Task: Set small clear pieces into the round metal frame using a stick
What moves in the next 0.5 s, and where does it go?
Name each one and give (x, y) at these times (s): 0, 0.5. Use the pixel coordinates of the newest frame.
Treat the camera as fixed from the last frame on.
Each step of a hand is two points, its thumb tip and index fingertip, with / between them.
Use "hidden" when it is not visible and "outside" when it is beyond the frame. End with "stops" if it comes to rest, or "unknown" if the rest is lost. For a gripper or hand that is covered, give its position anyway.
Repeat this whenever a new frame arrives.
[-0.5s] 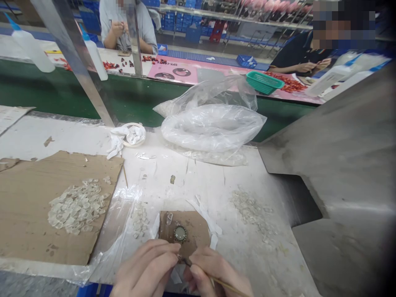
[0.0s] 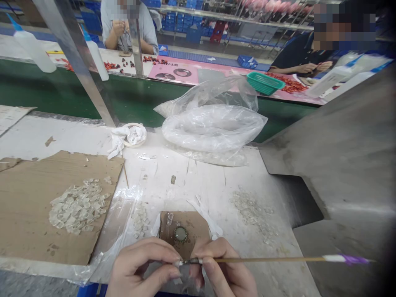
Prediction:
small clear plastic piece: (178, 264) (160, 258)
left hand: (180, 262)/(180, 264) (160, 248)/(154, 252)

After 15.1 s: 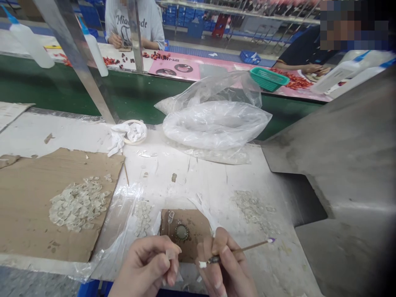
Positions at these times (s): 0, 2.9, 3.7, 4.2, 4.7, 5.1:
thin wooden brush with purple end: (240, 250) hidden hidden hidden (259, 275) (239, 266)
small clear plastic piece: (170, 255) hidden (178, 271) (179, 271) (176, 263) (169, 259)

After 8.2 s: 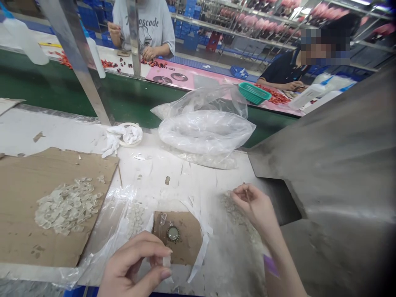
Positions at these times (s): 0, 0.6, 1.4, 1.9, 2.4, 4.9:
thin wooden brush with purple end: (250, 203) (225, 260) (218, 264) (230, 248) (243, 246) (250, 241)
small clear plastic piece: (166, 260) (188, 271) (188, 274) hidden hidden hidden
left hand: (169, 260)/(170, 255) (180, 274)/(188, 268) (183, 282)/(192, 273) (88, 200)/(90, 194) (131, 201)/(137, 201) (168, 255)/(169, 256)
right hand: (227, 191)/(238, 196) (176, 271)/(198, 252) (175, 270)/(199, 261) (208, 215)/(194, 219) (188, 235)/(182, 239) (211, 239)/(204, 249)

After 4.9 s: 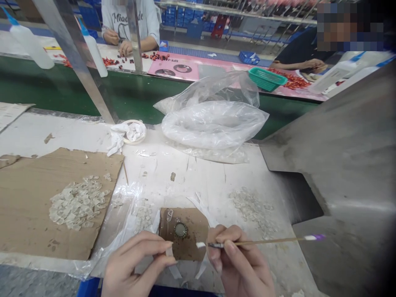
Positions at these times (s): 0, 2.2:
thin wooden brush with purple end: (263, 242) (290, 248)
small clear plastic piece: (170, 251) (172, 266)
left hand: (174, 254)/(175, 255) (170, 262)/(179, 270)
right hand: (219, 238)/(212, 249) (229, 242)/(222, 260)

